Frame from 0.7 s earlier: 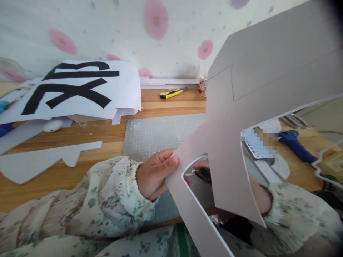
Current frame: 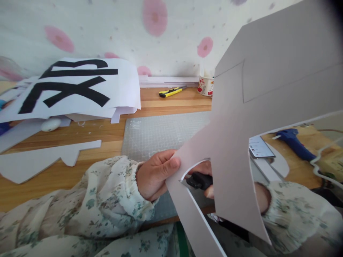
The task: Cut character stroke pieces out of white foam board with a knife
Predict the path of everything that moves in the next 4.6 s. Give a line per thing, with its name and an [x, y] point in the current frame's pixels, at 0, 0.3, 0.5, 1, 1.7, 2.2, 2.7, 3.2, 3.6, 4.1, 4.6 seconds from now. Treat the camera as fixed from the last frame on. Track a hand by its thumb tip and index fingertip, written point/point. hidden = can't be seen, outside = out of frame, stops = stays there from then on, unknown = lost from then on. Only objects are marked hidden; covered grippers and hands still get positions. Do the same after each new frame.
white foam board cutout: [238, 118] [233, 120] [224, 119] [202, 113] [202, 114] [221, 102] [181, 100] [176, 131] [191, 144] [241, 130] [199, 151]
black utility knife: [202, 181] [201, 177] [205, 168] [234, 148] [232, 162] [239, 154] [223, 149] [244, 230] [294, 187] [327, 183] [245, 202]
left hand: [183, 160]/[186, 172] [182, 158]/[187, 169] [185, 161]/[185, 160] [185, 153]/[178, 154] [176, 144]/[173, 152] [193, 176]/[195, 158] [157, 125]/[162, 126] [129, 128]/[137, 136] [134, 127]/[138, 143] [197, 214]/[191, 169] [197, 242]/[193, 229]
right hand: [204, 194]/[181, 179] [203, 191]/[187, 177] [207, 182]/[199, 172] [224, 149]/[221, 145] [212, 150]/[214, 151] [219, 143]/[220, 145] [214, 154]/[210, 153] [236, 234]/[222, 231] [281, 160]/[266, 156] [310, 155]/[320, 157] [234, 175]/[240, 179]

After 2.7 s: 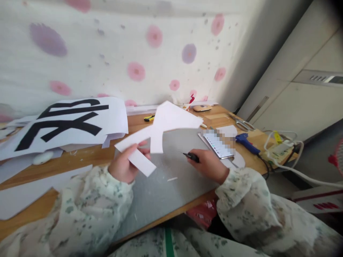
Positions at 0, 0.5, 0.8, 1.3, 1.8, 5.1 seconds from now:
white foam board cutout: [161, 125] [161, 150] [173, 159] [206, 142] [182, 165] [173, 166]
black utility knife: [193, 157] [206, 210] [230, 171] [249, 166] [213, 195] [236, 163]
left hand: [141, 145]/[145, 146] [120, 151]/[127, 157] [124, 148]/[128, 161] [173, 206]/[170, 175] [174, 227]/[174, 223] unknown
right hand: [187, 162]/[186, 162] [201, 215]/[193, 217] [216, 155]/[214, 155] [235, 150]/[241, 150] [202, 175]/[206, 177] [225, 159]/[229, 148]

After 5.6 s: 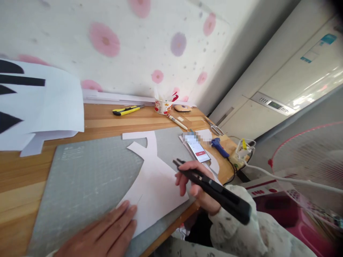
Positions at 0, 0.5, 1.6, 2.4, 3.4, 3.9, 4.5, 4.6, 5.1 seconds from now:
black utility knife: [213, 189] [182, 187] [158, 212] [165, 221] [177, 209] [162, 211] [160, 214] [161, 214] [163, 219]
right hand: [192, 188]/[181, 167] [151, 193]/[150, 178] [137, 211]/[124, 202] [143, 216]/[127, 211] [157, 208]/[145, 198] [139, 209]/[125, 200] [138, 212]/[124, 204] [138, 212]/[124, 204] [139, 215]/[123, 209]

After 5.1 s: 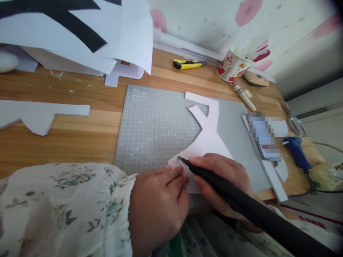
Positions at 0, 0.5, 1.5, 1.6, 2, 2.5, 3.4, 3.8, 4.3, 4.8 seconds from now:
white foam board cutout: [207, 145] [207, 145] [204, 156] [204, 158] [214, 160] [214, 159] [201, 150] [196, 145] [194, 151] [195, 154]
black utility knife: [247, 206] [257, 218] [284, 189] [287, 193] [290, 192] [294, 191] [337, 212] outside [342, 203] [335, 215]
left hand: [186, 187]/[188, 187] [183, 187]/[187, 183] [172, 183]/[176, 160] [172, 185]/[178, 162] [208, 196]/[190, 152] [204, 195]/[193, 173] [205, 196]/[186, 165] [191, 173]/[178, 162] [198, 185]/[188, 177] [203, 187]/[193, 185]
right hand: [199, 178]/[188, 166] [209, 190]/[199, 176] [254, 159]/[247, 147] [256, 161]/[249, 148] unknown

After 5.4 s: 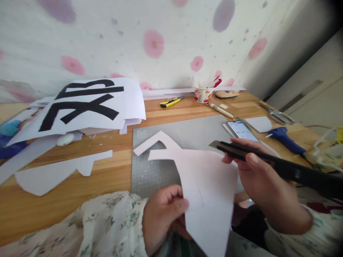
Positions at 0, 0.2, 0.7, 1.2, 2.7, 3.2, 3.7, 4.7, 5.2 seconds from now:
white foam board cutout: [197, 171] [183, 159] [180, 158] stops
black utility knife: [279, 168] [269, 167] [231, 163] [210, 167] [224, 188] [239, 200] [247, 210] [218, 162] [210, 162]
left hand: [191, 196]/[190, 202] [195, 194]/[193, 199] [185, 209]/[193, 183] [181, 204]/[188, 191] [188, 212]/[194, 193] [187, 209]/[194, 194] [186, 214]/[194, 195] [187, 215]/[189, 185] [184, 192]/[189, 184]
right hand: [245, 153]/[234, 139] [235, 152]/[225, 144] [197, 158]/[195, 148] [185, 160]/[181, 151] [196, 176]/[189, 162] [204, 184]/[197, 169] [211, 193]/[202, 177] [190, 158]/[187, 149] [185, 157]/[182, 150]

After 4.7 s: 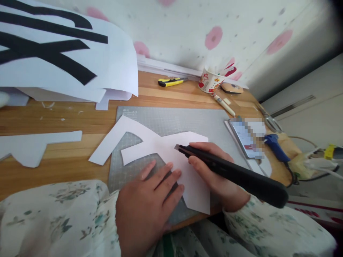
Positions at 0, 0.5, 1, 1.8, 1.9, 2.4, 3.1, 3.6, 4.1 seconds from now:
white foam board cutout: [171, 151] [171, 151] [171, 151] [171, 151] [171, 151] [171, 151] [174, 156] [176, 160] [181, 166]
black utility knife: [232, 172] [222, 171] [220, 171] [261, 214] [267, 223] [298, 186] [231, 193] [266, 187] [237, 178]
left hand: [176, 222]/[184, 189] [179, 199]/[184, 187] [176, 223]/[183, 188] [171, 221]/[183, 187] [172, 221]/[183, 187] [171, 204]/[183, 187] [170, 213]/[182, 166] [161, 191]/[178, 181] [169, 210]/[179, 174]
right hand: [192, 158]/[191, 148] [186, 156]/[183, 147] [186, 160]/[182, 151] [210, 190]/[206, 183] [211, 193]/[207, 186] [239, 162]/[235, 148] [211, 165]/[207, 150] [226, 166]/[214, 154] [200, 164]/[198, 154]

